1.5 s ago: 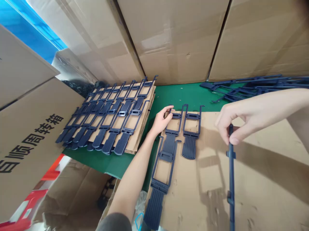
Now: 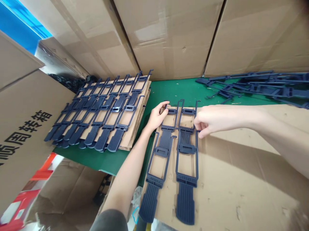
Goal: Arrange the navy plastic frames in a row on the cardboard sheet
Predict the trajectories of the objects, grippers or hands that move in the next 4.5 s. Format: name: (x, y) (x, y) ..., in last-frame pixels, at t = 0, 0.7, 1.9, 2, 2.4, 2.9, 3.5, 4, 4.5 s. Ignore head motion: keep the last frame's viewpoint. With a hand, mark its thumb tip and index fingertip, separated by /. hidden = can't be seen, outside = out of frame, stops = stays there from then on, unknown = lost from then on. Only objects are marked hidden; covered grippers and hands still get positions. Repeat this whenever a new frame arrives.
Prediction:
navy plastic frame with ribbed paddle: (187, 168) (177, 175) (179, 171) stops
right hand: (200, 136)/(205, 133) (199, 147)/(211, 150) (197, 135)/(214, 140) (192, 128)/(203, 131) (188, 134)/(188, 123) (184, 132)/(187, 125) (185, 148)/(186, 132) (186, 152)/(183, 135) (186, 153)/(184, 137)

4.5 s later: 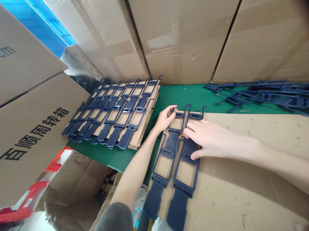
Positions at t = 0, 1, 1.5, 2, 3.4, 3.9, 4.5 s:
navy plastic frame with ribbed paddle: hidden hidden hidden hidden (230, 90) (227, 90) (229, 64)
left hand: (175, 113)/(178, 107) (175, 113)/(178, 107) (174, 112)/(177, 107) (171, 107)/(176, 105) (168, 105)/(167, 98) (175, 109)/(179, 98) (199, 140)/(206, 123)

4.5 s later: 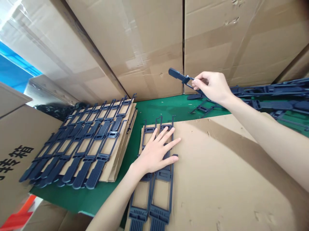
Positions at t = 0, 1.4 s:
navy plastic frame with ribbed paddle: (190, 82) (186, 146)
left hand: (179, 160)/(183, 140) (177, 158)/(176, 135)
right hand: (194, 82)/(191, 84) (186, 133)/(182, 129)

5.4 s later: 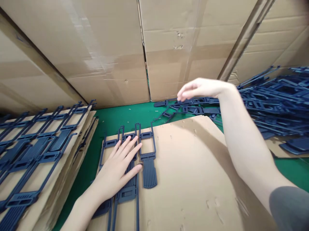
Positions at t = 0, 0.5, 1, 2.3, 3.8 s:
navy plastic frame with ribbed paddle: hidden (189, 112) (190, 104) (176, 220) (175, 207)
left hand: (141, 166)/(144, 145) (142, 168)/(143, 146) (143, 169)/(142, 151) stops
right hand: (185, 99)/(182, 100) (185, 118)/(182, 116) (184, 93)/(186, 97) (160, 178)/(158, 174) (170, 187)/(162, 184)

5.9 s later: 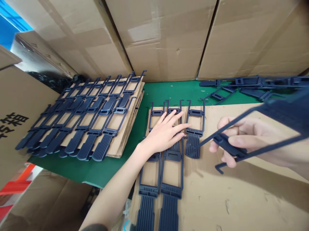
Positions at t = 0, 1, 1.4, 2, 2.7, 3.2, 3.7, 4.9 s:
navy plastic frame with ribbed paddle: hidden (236, 130) (259, 156) (213, 188) (214, 187) (212, 200) (209, 189) (206, 184)

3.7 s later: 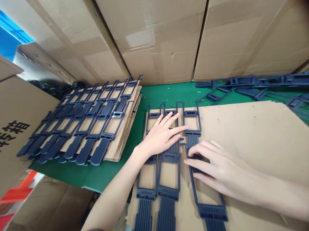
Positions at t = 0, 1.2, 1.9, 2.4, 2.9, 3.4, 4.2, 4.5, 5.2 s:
navy plastic frame with ribbed paddle: (207, 191) (203, 186) (204, 187) (203, 188) (203, 187) (199, 186) stops
right hand: (196, 170)/(187, 166) (194, 160)/(186, 140) (194, 149)/(188, 132) (193, 155)/(186, 136) (210, 177)/(191, 165) (212, 167)/(193, 160) (210, 161)/(191, 152) (198, 157)/(191, 127) (192, 157)/(183, 133)

